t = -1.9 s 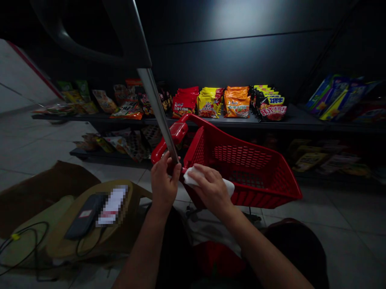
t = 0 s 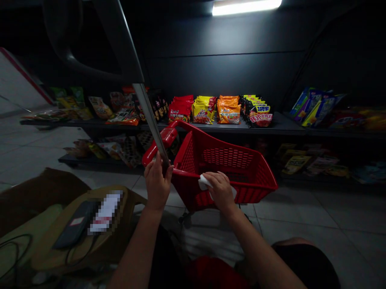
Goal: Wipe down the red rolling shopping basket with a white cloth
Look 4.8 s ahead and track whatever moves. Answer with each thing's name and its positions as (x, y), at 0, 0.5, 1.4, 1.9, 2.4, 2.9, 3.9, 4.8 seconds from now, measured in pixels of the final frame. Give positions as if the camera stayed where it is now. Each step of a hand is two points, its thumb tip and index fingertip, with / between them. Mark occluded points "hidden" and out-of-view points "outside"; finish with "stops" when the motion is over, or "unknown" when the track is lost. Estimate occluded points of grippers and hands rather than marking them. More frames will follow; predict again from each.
white cloth: (211, 184) (223, 187) (238, 189) (242, 192) (234, 192) (234, 194) (228, 193) (205, 197)
left hand: (173, 167)/(160, 151) (200, 180)/(203, 172) (199, 180)/(200, 176) (198, 180)/(199, 175) (196, 181)/(197, 175) (197, 180)/(198, 176) (193, 181)/(193, 176) (196, 180)/(204, 174)
right hand: (206, 181)/(201, 175) (218, 184)/(216, 178) (240, 191)/(236, 182) (244, 192)/(240, 183) (236, 192)/(231, 182) (227, 190)/(224, 179) (224, 188)/(220, 179) (196, 202)/(192, 198)

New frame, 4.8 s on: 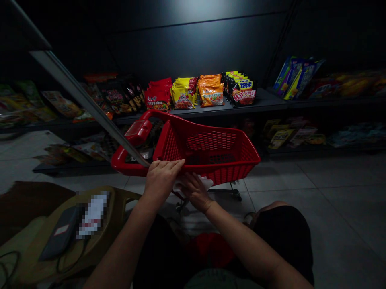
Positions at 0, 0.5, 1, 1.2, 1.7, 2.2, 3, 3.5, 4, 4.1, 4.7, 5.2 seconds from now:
red shopping cart: (196, 153) (195, 152) (185, 152) (186, 152) (191, 152) (192, 152) (193, 157) (188, 160) (179, 164) (180, 164) (190, 168) (207, 167)
white cloth: (192, 185) (182, 182) (187, 184) (192, 183) (200, 181) (223, 176) (233, 173) (223, 188) (227, 210) (225, 200) (227, 221) (229, 227)
left hand: (177, 170)/(186, 162) (177, 168)/(184, 161) (175, 170)/(182, 163) (177, 172)/(183, 163) (176, 171)/(184, 161) (177, 170)/(182, 162) (177, 169)/(177, 164) (163, 164)/(161, 165) (184, 180)/(181, 185) (185, 180)/(182, 185) (186, 185)/(184, 191) (193, 178)/(188, 186)
right hand: (183, 190)/(178, 187) (185, 185)/(179, 176) (183, 191)/(177, 189) (191, 182)/(184, 177) (200, 180)/(194, 175) (230, 177)/(225, 173) (240, 168)/(239, 163) (230, 183)/(230, 181) (234, 201)/(229, 190) (237, 198)/(233, 189) (240, 225)/(236, 213) (241, 235)/(238, 224)

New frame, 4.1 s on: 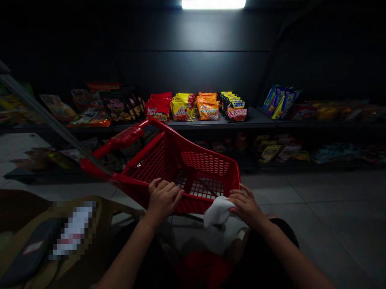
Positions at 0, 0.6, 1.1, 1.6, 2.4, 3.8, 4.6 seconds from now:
red shopping cart: (177, 173) (187, 178) (203, 178) (210, 180) (198, 177) (194, 185) (195, 181)
white cloth: (219, 211) (221, 232) (222, 239) (196, 245) (197, 252) (208, 265) (188, 247)
left hand: (181, 190)/(178, 195) (182, 195)/(179, 201) (189, 189)/(184, 197) (189, 181)/(190, 183) (180, 178)/(181, 183) (172, 183)/(159, 164) (171, 186)/(164, 174)
right hand: (231, 209)/(227, 200) (234, 237)/(230, 225) (234, 247)/(231, 236) (208, 255)/(209, 243) (208, 253)/(205, 239) (223, 251)/(217, 243) (207, 242)/(197, 231)

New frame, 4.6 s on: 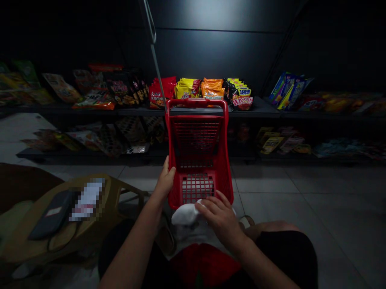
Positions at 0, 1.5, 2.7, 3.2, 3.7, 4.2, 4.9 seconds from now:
red shopping cart: (197, 161) (197, 160) (200, 158) (200, 158) (202, 160) (199, 160) (209, 165)
white cloth: (190, 214) (204, 212) hidden (210, 209) (213, 185) (206, 196) (196, 206)
left hand: (174, 165)/(168, 154) (173, 171)/(170, 152) (174, 165)/(174, 147) (173, 166)/(172, 147) (176, 162)/(170, 146) (190, 194)/(192, 196) (176, 197)/(176, 202)
right hand: (207, 211)/(199, 202) (217, 213)/(209, 205) unknown

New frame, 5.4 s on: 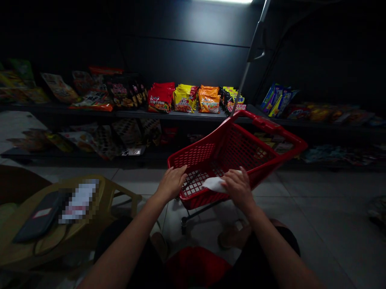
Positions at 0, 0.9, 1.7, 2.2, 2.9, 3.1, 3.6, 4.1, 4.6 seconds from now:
red shopping cart: (224, 161) (215, 161) (208, 162) (208, 161) (217, 160) (214, 159) (210, 157) (202, 158) (202, 157)
white cloth: (217, 184) (204, 183) (243, 163) (221, 174) (184, 184) (222, 173) (232, 168) (247, 159) (248, 159)
left hand: (186, 174)/(188, 166) (178, 172)/(177, 163) (175, 171)/(176, 168) (172, 170)/(174, 167) (171, 164)/(176, 162) (174, 165)/(176, 160) (188, 169)/(188, 167) (177, 166)/(177, 168) (173, 165)/(175, 167)
right hand: (220, 183)/(218, 179) (204, 185)/(200, 179) (238, 167)/(235, 163) (219, 176)/(214, 170) (178, 190)/(174, 184) (219, 175)/(216, 170) (226, 170)/(222, 165) (241, 165)/(236, 159) (245, 162)/(242, 156)

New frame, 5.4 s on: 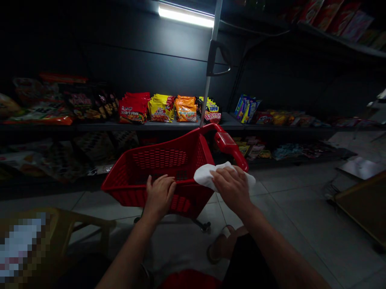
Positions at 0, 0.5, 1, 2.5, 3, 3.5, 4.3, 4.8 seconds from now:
red shopping cart: (178, 170) (171, 175) (171, 176) (170, 175) (175, 167) (175, 171) (178, 169) (182, 167)
white cloth: (216, 175) (207, 187) (204, 193) (202, 160) (185, 181) (202, 165) (166, 219) (180, 215)
left hand: (169, 183)/(172, 181) (155, 182)/(160, 183) (148, 179)/(154, 182) (156, 195)/(161, 202) (156, 189)/(161, 197) (157, 186)/(162, 195) (163, 186)/(161, 191) (151, 187)/(154, 195)
right hand: (215, 178)/(212, 171) (220, 186)/(214, 181) (227, 187)/(213, 186) (203, 162)/(200, 160) (181, 187)/(177, 185) (199, 169)/(194, 169) (179, 241)/(167, 233) (201, 225)/(191, 215)

